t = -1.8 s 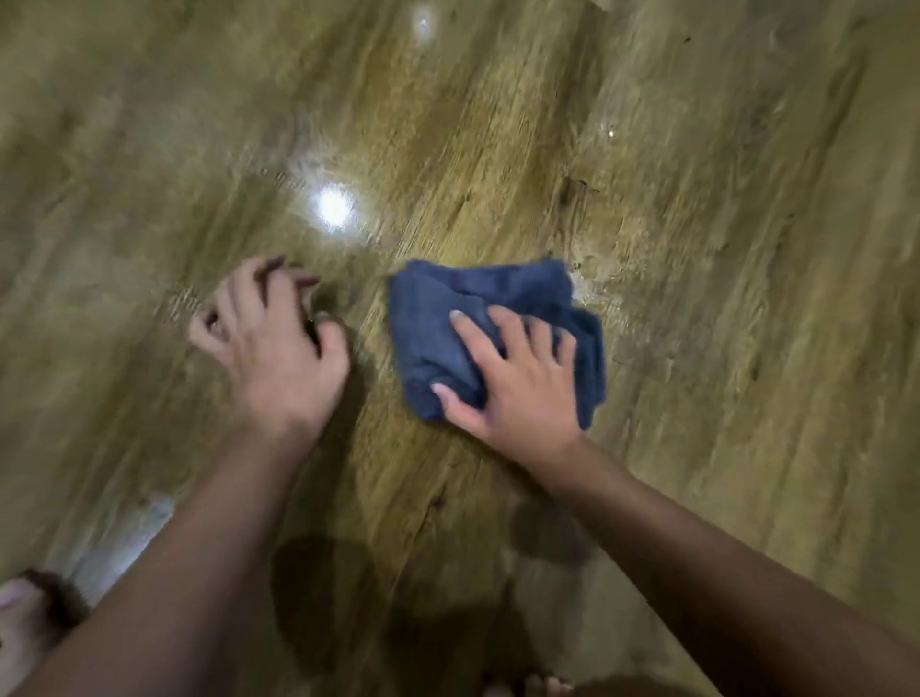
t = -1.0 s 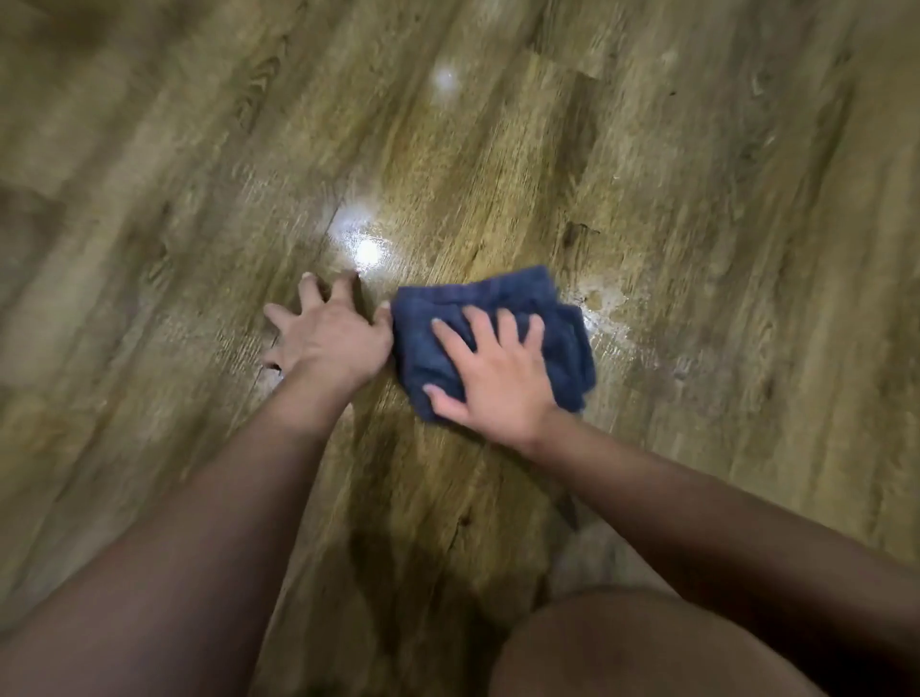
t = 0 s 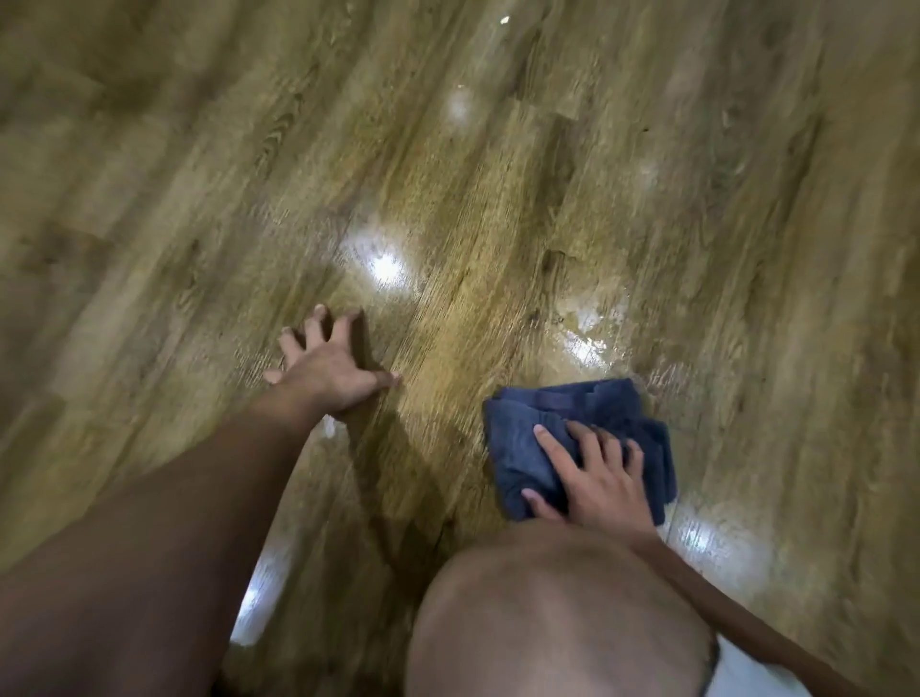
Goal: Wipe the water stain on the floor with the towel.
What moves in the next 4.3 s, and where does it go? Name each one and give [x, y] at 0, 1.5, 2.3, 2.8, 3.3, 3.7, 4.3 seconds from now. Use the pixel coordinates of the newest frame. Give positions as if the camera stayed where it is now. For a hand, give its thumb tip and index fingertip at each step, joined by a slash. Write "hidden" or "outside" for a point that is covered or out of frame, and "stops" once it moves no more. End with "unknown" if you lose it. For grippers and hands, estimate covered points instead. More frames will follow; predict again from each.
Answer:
dark blue towel: [578, 448] [639, 440] [702, 431] [513, 334] [499, 286] [702, 458] [635, 398]
left hand: [402, 379]/[356, 310] [562, 387]/[507, 291] [520, 354]/[504, 297] [415, 305]/[382, 266] [396, 294]/[390, 266] [523, 333]/[503, 269] [515, 348]/[465, 243]
right hand: [529, 489]/[549, 426] [595, 460]/[622, 408] [627, 450]/[691, 402] [443, 366]/[478, 311] [450, 315]/[479, 269] [646, 477]/[684, 435] [567, 403]/[608, 364]

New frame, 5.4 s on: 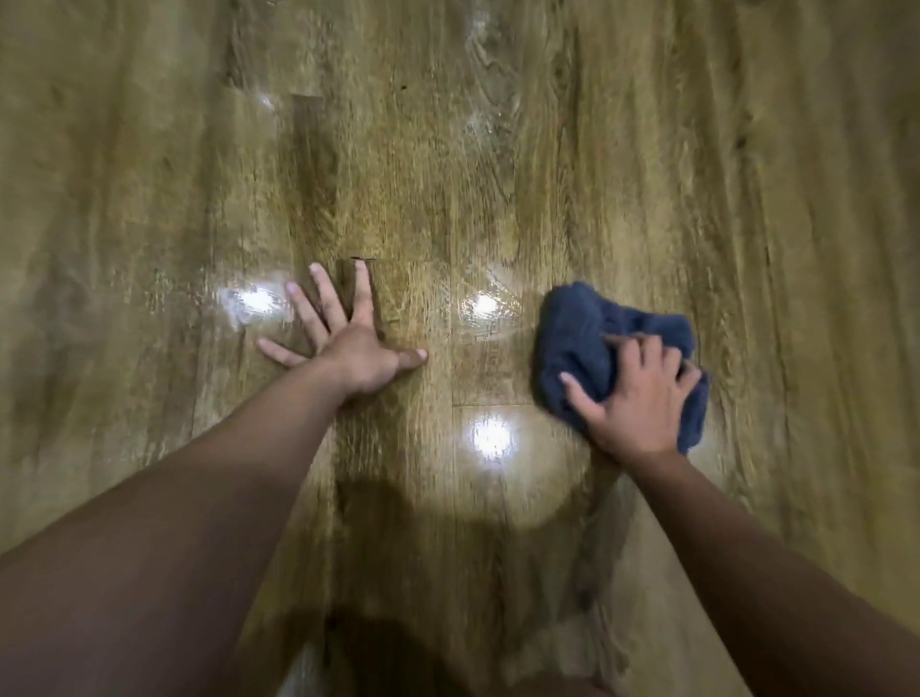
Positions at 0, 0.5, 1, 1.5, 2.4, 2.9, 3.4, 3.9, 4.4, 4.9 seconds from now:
dark blue towel: [621, 365] [616, 262] [533, 412] [699, 364] [524, 319] [586, 453] [594, 413] [292, 382] [444, 311] [383, 377]
left hand: [435, 358]/[360, 261] [446, 362]/[370, 264] [435, 318]/[372, 269] [462, 378]/[411, 248] [417, 305]/[411, 252] [395, 292]/[380, 267] [272, 258]/[245, 240] [226, 195]/[216, 206] [198, 206]/[199, 155] [176, 185]/[186, 126]
right hand: [567, 373]/[613, 344] [563, 233]/[620, 228] [489, 456]/[519, 404] [651, 337]/[702, 345] [455, 311]/[502, 289] [532, 486]/[572, 436] [525, 394]/[578, 377] [194, 432]/[228, 370] [378, 319]/[420, 287] [274, 388]/[364, 337]

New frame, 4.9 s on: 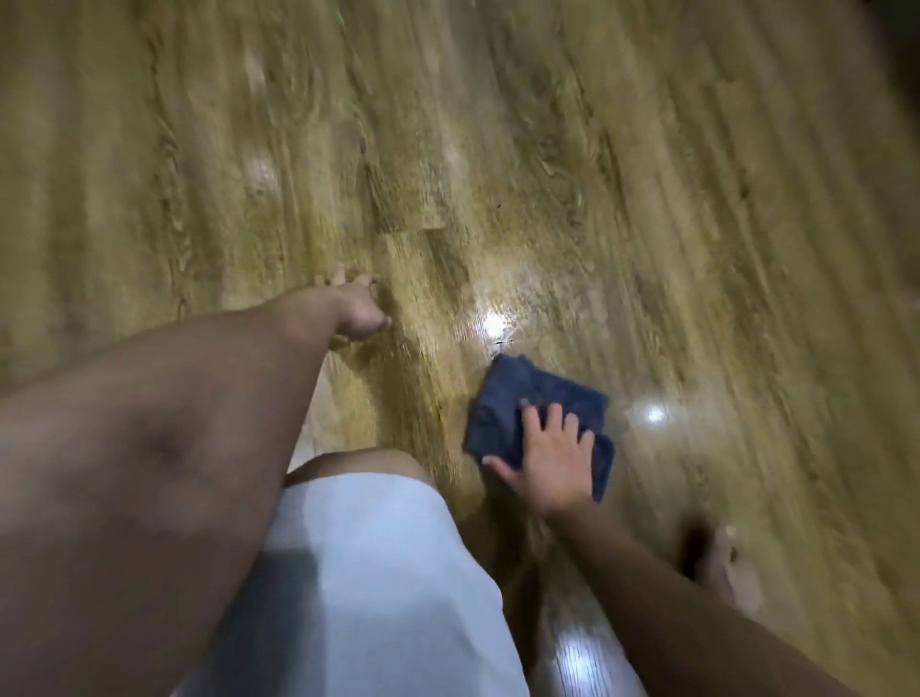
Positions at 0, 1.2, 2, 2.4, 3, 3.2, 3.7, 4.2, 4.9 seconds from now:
dark blue towel: [539, 427] [542, 282] [500, 375] [558, 248] [440, 456] [479, 378] [483, 356] [515, 245] [458, 316]
left hand: [389, 323]/[373, 275] [411, 309]/[368, 256] [413, 310]/[371, 254] [411, 310]/[366, 254] [412, 310]/[370, 257] [411, 310]/[369, 255] [410, 310]/[368, 253] [406, 301]/[367, 251] [390, 272]/[367, 247]
right hand: [486, 452]/[528, 402] [497, 261]/[539, 223] [475, 388]/[491, 334] [497, 244]/[566, 204] [432, 450]/[421, 404] [579, 303]/[573, 291] [446, 394]/[476, 330] [486, 268]/[506, 213] [421, 339]/[432, 282]

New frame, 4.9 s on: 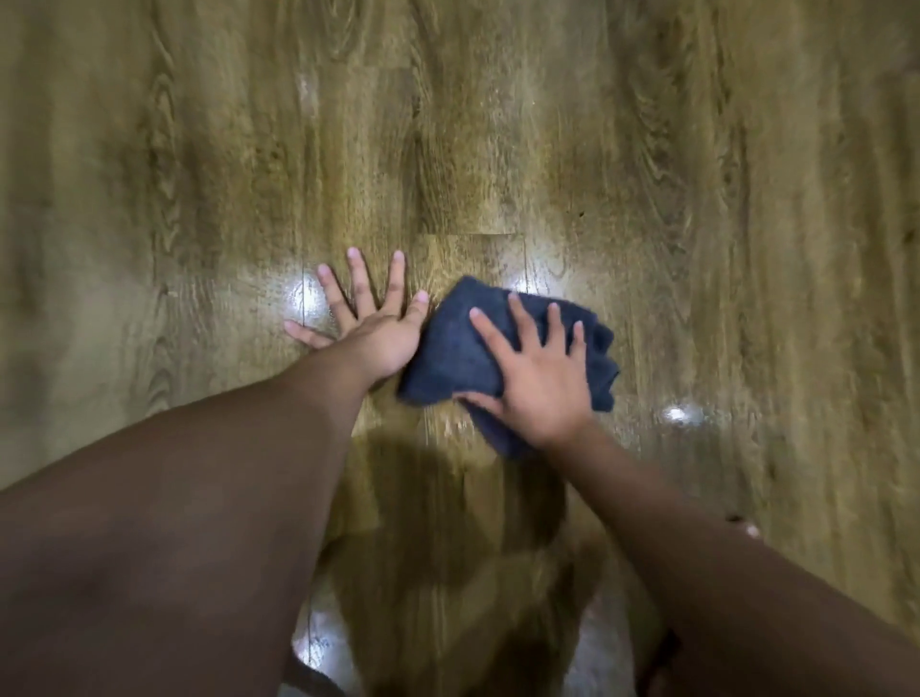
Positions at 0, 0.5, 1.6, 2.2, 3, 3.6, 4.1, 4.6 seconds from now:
dark blue towel: [507, 362] [531, 306] [700, 347] [599, 351] [290, 324] [543, 305] [215, 609] [456, 353]
left hand: [429, 289]/[403, 250] [431, 281]/[404, 252] [528, 272]/[524, 246] [304, 254]/[293, 229] [183, 352]/[175, 328] [155, 335]/[159, 323] [182, 324]/[175, 324] [242, 327]/[197, 287]
right hand: [455, 385]/[480, 308] [475, 318]/[511, 262] [659, 326]/[718, 301] [557, 341]/[612, 304] [245, 369]/[253, 292] [503, 317]/[536, 261] [213, 656]/[235, 608] [451, 400]/[427, 327]

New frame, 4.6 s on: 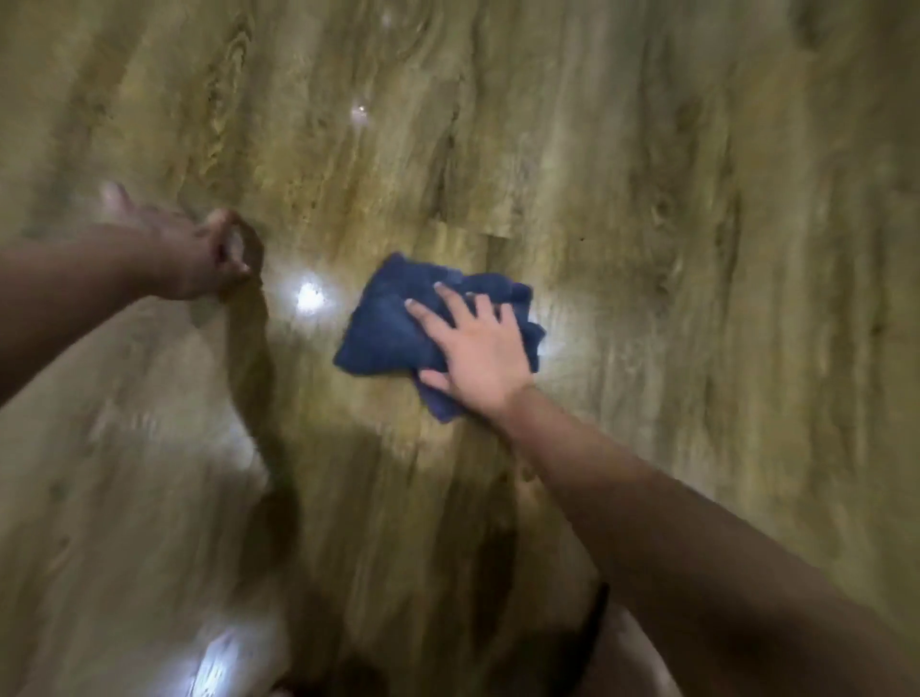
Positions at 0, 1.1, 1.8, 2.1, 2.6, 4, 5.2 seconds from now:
dark blue towel: [440, 331] [715, 308] [534, 313] [643, 250] [679, 203] [509, 170] [345, 150]
left hand: [247, 258]/[217, 217] [598, 191]/[578, 191] [573, 178]/[563, 177] [528, 211]/[546, 195] [522, 224]/[530, 207] [325, 107]/[312, 103] [171, 186]/[125, 196]
right hand: [425, 376]/[418, 302] [680, 314]/[719, 281] [517, 370]/[514, 300] [621, 275]/[635, 218] [640, 207]/[682, 174] [465, 178]/[507, 133] [303, 174]/[315, 108]

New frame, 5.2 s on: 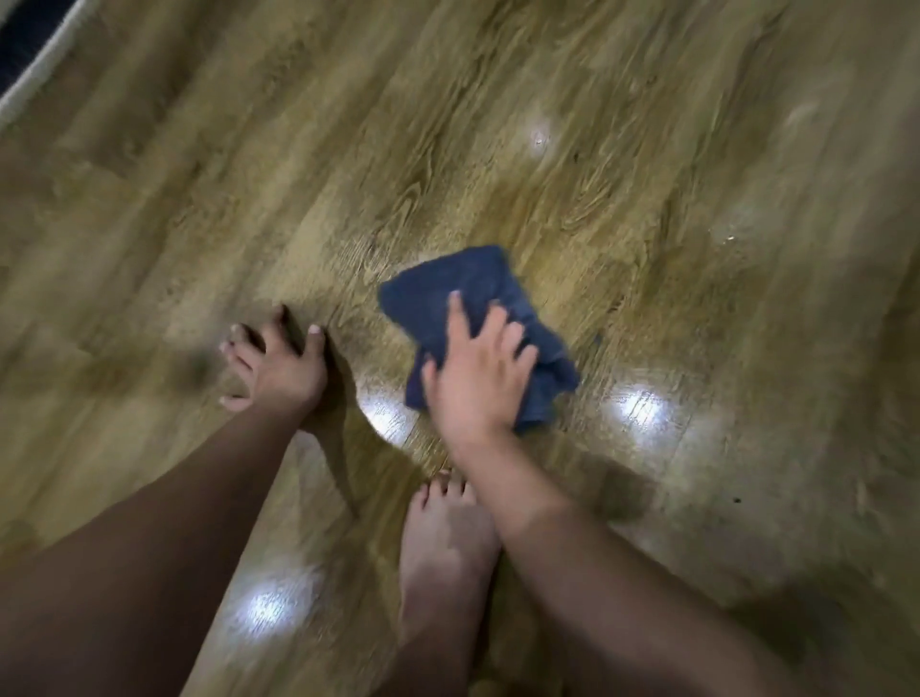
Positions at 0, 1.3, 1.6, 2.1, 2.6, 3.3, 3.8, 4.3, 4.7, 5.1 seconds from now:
dark blue towel: [477, 335] [430, 386] [606, 359] [872, 446] [566, 398] [717, 340] [424, 379] [576, 170] [428, 362] [664, 124]
left hand: [315, 325]/[280, 318] [341, 293]/[326, 299] [429, 287]/[416, 285] [465, 303]/[455, 291] [465, 301]/[446, 292] [451, 301]/[439, 287] [369, 243]/[359, 255] [360, 221]/[348, 223] [496, 94]/[470, 122] [543, 93]/[507, 81]
right hand: [429, 352]/[460, 289] [388, 422]/[388, 354] [574, 393]/[604, 326] [819, 435]/[907, 426] [535, 436]/[556, 366] [669, 338]/[736, 306] [420, 413]/[388, 357] [551, 188]/[573, 140] [401, 406]/[380, 370] [647, 153]/[666, 89]

